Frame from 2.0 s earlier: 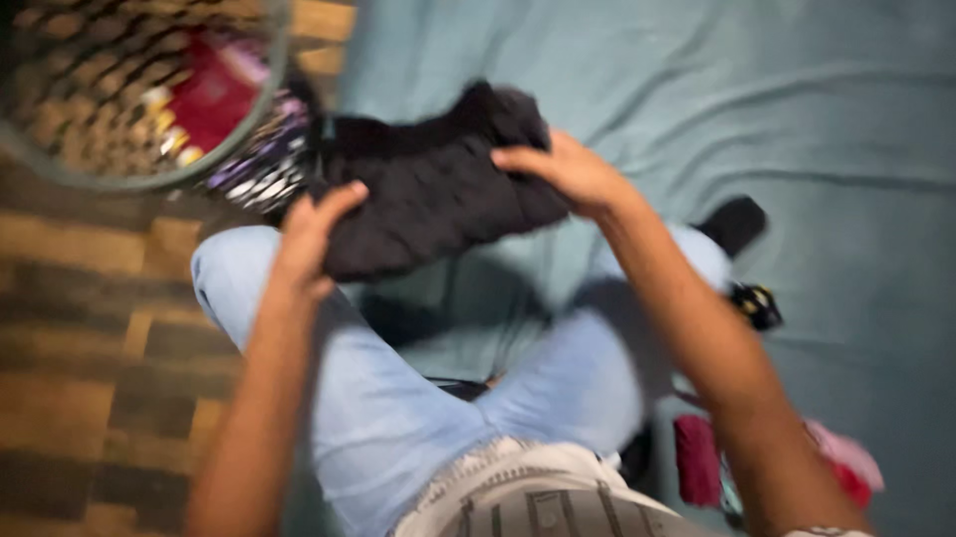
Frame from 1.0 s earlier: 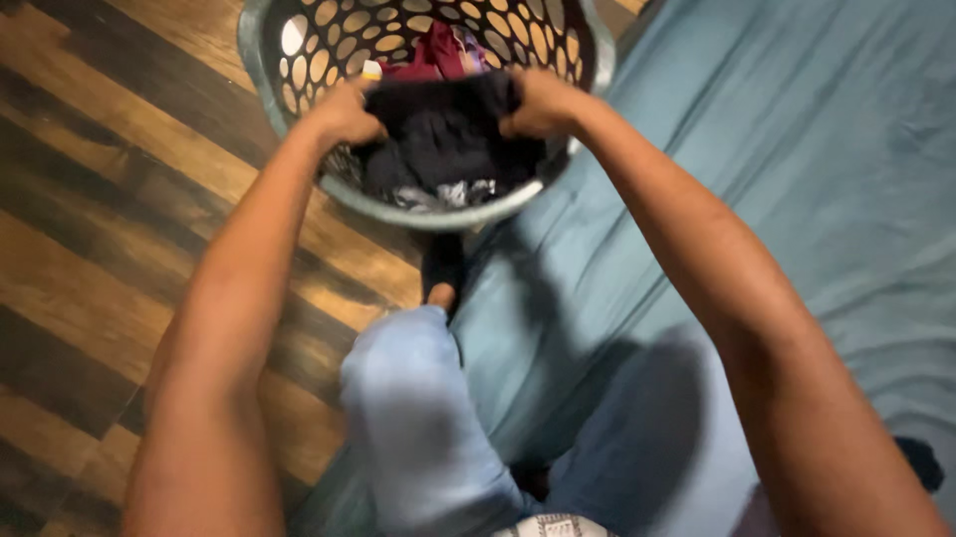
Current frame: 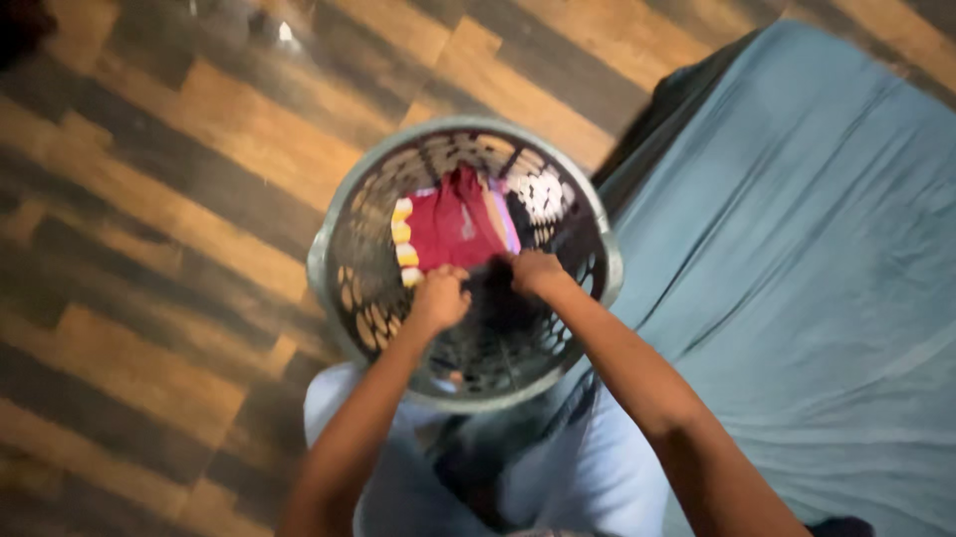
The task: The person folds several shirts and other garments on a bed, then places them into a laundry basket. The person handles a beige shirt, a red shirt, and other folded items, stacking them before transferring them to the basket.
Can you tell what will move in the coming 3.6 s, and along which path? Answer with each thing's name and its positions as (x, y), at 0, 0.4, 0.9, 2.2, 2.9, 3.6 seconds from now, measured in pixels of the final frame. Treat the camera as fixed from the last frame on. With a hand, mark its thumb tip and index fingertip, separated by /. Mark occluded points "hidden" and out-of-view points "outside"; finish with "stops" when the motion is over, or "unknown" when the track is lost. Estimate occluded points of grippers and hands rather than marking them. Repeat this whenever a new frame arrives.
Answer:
folded black garment: (490, 303) (529, 317) stops
plain black socks: (841, 528) (841, 528) (841, 528) (519, 205) (518, 216) hidden
black socks with yellow pattern: outside outside outside (668, 251) hidden hidden
left hand: (467, 294)/(463, 275) (607, 290)/(615, 247) outside (549, 244)/(507, 190) (515, 248)/(508, 200) outside
right hand: (518, 281)/(503, 256) (663, 280)/(651, 245) outside (612, 300)/(610, 281) (541, 274)/(529, 259) outside

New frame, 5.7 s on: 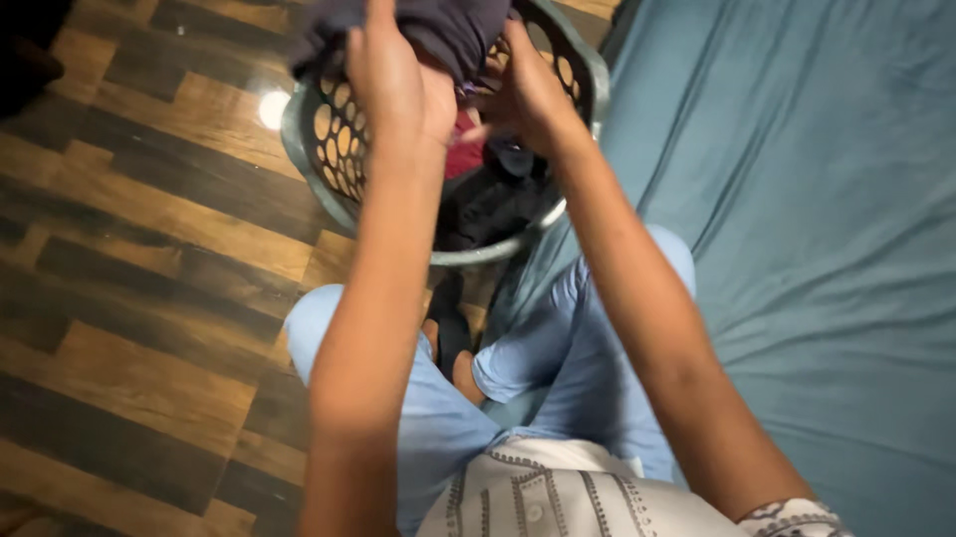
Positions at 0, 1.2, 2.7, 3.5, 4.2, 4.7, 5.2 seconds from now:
dark purple bra: (421, 33) (446, 129) hidden (471, 147) stops
bunch of colorful rolled underwear: hidden hidden outside outside (464, 159) (456, 215) (445, 185)
left hand: outside (446, 119)/(413, 103) outside (915, 486)/outside (418, 176)/(470, 144) (438, 220)/(444, 208) (455, 175)/(453, 134)
right hand: (510, 21)/(473, 44) (507, 95)/(509, 68) outside (948, 472)/outside (474, 142)/(480, 106) (506, 225)/(506, 217) (499, 197)/(490, 160)

